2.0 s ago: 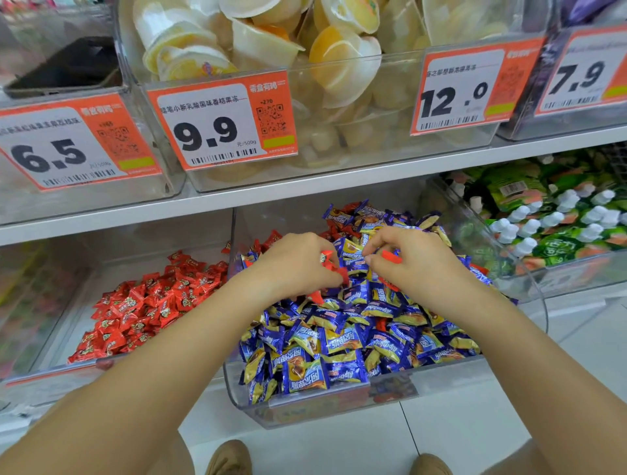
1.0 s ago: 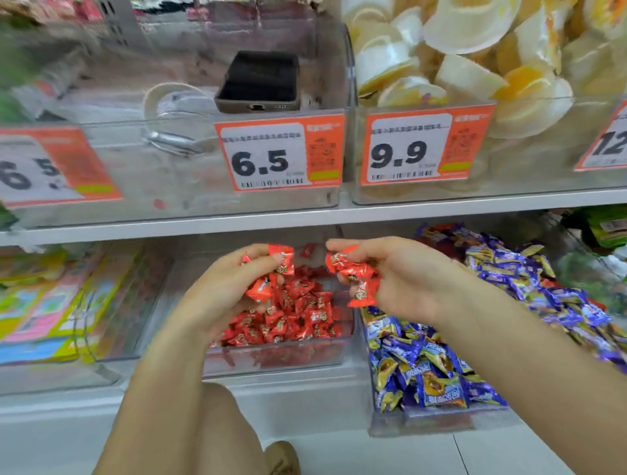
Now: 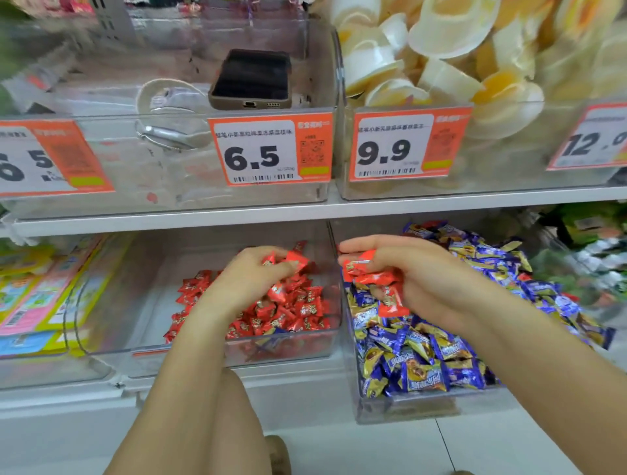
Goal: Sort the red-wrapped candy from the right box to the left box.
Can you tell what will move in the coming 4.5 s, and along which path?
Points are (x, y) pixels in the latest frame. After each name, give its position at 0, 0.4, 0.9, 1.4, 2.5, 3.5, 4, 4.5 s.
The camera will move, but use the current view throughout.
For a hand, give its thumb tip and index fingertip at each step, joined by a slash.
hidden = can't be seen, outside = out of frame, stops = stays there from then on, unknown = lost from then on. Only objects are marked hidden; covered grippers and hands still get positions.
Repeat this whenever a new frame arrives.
bunch of red-wrapped candies: (284, 272) (234, 289) hidden hidden hidden hidden hidden hidden
bunch of red-wrapped candies: (378, 282) (278, 279) hidden hidden hidden hidden hidden hidden
blue-wrapped candy: (271, 340) (271, 340) (260, 310) hidden hidden hidden hidden hidden
bunch of red-wrapped candies: hidden hidden hidden hidden hidden hidden (480, 331) (477, 318)
left hand: (295, 263)/(298, 263) (243, 290)/(251, 274) (238, 263)/(246, 258) (311, 246)/(325, 244) (453, 346)/(412, 276) (447, 298)/(415, 259) (436, 270)/(426, 246) (435, 300)/(439, 288)
right hand: (364, 272)/(336, 256) (273, 288)/(260, 268) (280, 293)/(277, 298) (458, 266)/(460, 268) (432, 289)/(417, 258) (459, 314)/(443, 279) (476, 277)/(469, 247) (470, 319)/(452, 296)

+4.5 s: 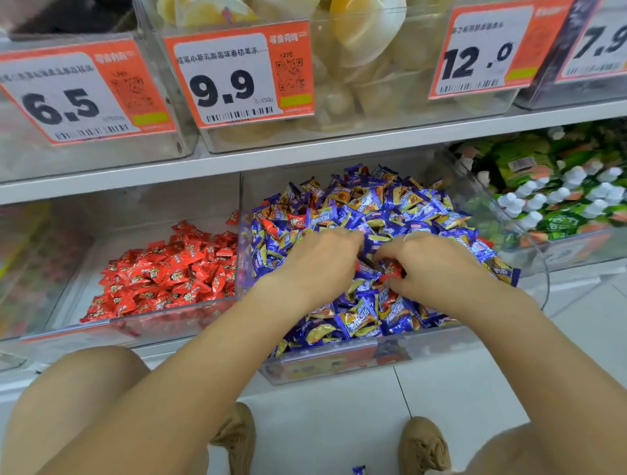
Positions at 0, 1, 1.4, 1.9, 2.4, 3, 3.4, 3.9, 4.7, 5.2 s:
red-wrapped candy: hidden (399, 286) (397, 290) (364, 247) (324, 232) (321, 230) (324, 239) (318, 231) (139, 242) hidden
bunch of red-wrapped candies: (390, 271) hidden hidden (438, 252) (407, 263) (395, 235) (383, 271) (378, 268) (192, 239) hidden
left hand: (347, 257)/(354, 245) (384, 276)/(394, 271) (400, 295)/(407, 272) (368, 234)/(379, 225) (325, 217)/(327, 212) (316, 222)/(326, 216) (320, 231)/(326, 225) (312, 225)/(320, 219) (132, 239)/(138, 259) (123, 224)/(137, 228)
right hand: (380, 273)/(366, 252) (408, 247)/(395, 250) (416, 251)/(397, 244) (399, 263)/(408, 268) (375, 264)/(369, 266) (382, 242)/(398, 231) (354, 273)/(377, 278) (363, 269)/(371, 264) (170, 229)/(166, 232) (148, 233)/(149, 239)

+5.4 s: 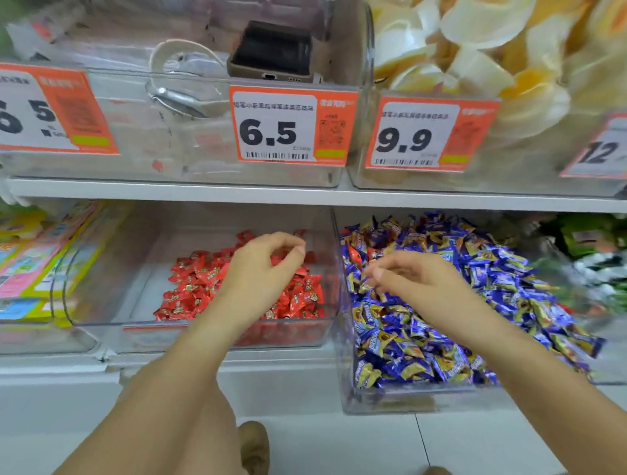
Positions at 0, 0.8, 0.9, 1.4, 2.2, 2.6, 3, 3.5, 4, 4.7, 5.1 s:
bunch of red-wrapped candies: hidden hidden hidden hidden (427, 264) (409, 264) (393, 264) (374, 263) (377, 259) (382, 252) (384, 304)
bunch of red-wrapped candies: hidden (375, 263) (401, 268) (467, 271) (513, 273) (476, 285) (494, 282) (431, 286) (416, 286) (470, 281) (461, 336)
left hand: (302, 247)/(309, 242) (337, 230)/(339, 224) (338, 228)/(340, 226) (377, 244)/(386, 230) (447, 279)/(435, 254) (435, 290)/(428, 238) (357, 251)/(360, 238) (368, 263)/(373, 261) (398, 276)/(381, 271) (398, 250)/(383, 257) (389, 307)/(396, 312)
right hand: (369, 270)/(360, 275) (368, 262)/(360, 250) (389, 265)/(381, 257) (460, 262)/(441, 246) (496, 264)/(476, 269) (456, 278)/(452, 296) (460, 283)/(462, 292) (426, 292)/(411, 253) (416, 285)/(399, 268) (462, 275)/(472, 279) (450, 311)/(442, 332)

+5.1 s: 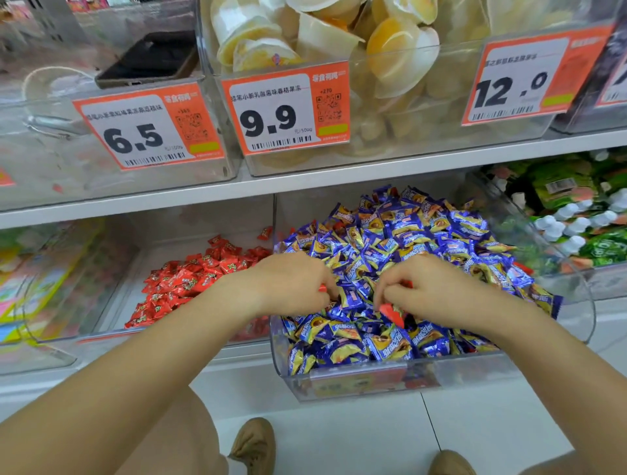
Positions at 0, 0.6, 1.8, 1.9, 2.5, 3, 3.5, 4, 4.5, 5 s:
bunch of red-wrapped candies: (323, 289) (333, 287) (322, 269) (323, 283) (333, 289) (317, 256) (213, 246) hidden hidden hidden
bunch of red-wrapped candies: (392, 311) (399, 307) (408, 277) (400, 275) (408, 284) (373, 278) (277, 266) hidden hidden hidden
left hand: (324, 291)/(340, 295) (354, 295)/(338, 290) (330, 278)/(322, 265) (326, 283)/(333, 277) (343, 306)/(342, 298) (347, 265)/(338, 269) (236, 240)/(240, 239) (155, 216)/(173, 221) (249, 236)/(251, 224) (290, 243)/(291, 227)
right hand: (381, 287)/(372, 310) (384, 273)/(366, 272) (363, 292)/(377, 282) (364, 283)/(370, 284) (378, 284)/(372, 286) (343, 263)/(337, 271) (246, 234)/(243, 262) (178, 236)/(194, 237) (327, 257)/(318, 259) (280, 237)/(282, 239)

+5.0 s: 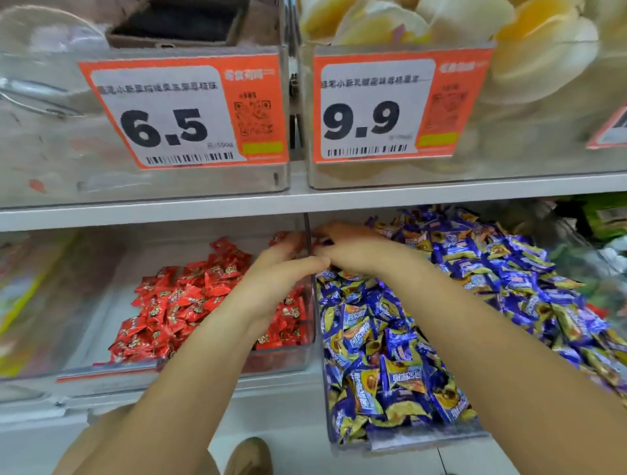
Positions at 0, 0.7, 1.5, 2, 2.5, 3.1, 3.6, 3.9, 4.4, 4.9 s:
bunch of red-wrapped candies: hidden hidden hidden hidden hidden (386, 267) (389, 286) (385, 290) (378, 312) (359, 283)
bunch of red-wrapped candies: hidden hidden hidden hidden hidden (478, 332) (500, 278) (430, 275) (420, 286) (424, 261)
left hand: (328, 264)/(325, 242) (328, 251)/(310, 233) (364, 220)/(348, 229) (401, 221)/(387, 237) (474, 321)/(467, 266) (402, 275)/(414, 247) (400, 285)/(413, 282) (405, 275)/(403, 272) (390, 305)/(393, 300) (369, 294)/(382, 287)
right hand: (309, 252)/(309, 253) (412, 294)/(399, 272) (447, 300)/(421, 267) (441, 311)/(438, 259) (479, 333)/(465, 258) (454, 358)/(444, 290) (492, 276)/(471, 277) (408, 288)/(413, 252) (408, 293)/(399, 250) (431, 263)/(417, 245)

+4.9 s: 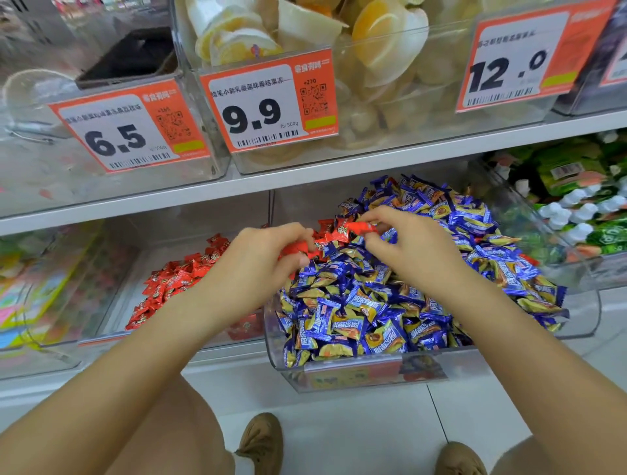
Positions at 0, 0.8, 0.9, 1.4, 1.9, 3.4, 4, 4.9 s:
bunch of red-wrapped candies: (298, 250) (335, 230) (337, 230) (334, 231) (338, 234) (164, 248) hidden hidden
bunch of red-wrapped candies: (360, 228) (398, 239) (397, 241) (403, 241) (408, 243) (202, 247) hidden hidden
left hand: (308, 258)/(318, 251) (347, 210)/(336, 220) (361, 212)/(342, 222) (349, 237)/(347, 238) (352, 235)/(342, 239) (172, 239)/(185, 241) (143, 259)/(152, 227) (278, 242)/(279, 222)
right hand: (363, 229)/(354, 216) (404, 223)/(420, 244) (402, 225)/(420, 247) (409, 224)/(425, 247) (411, 226)/(429, 249) (204, 239)/(209, 253) (242, 241)/(228, 238) (294, 252)/(293, 232)

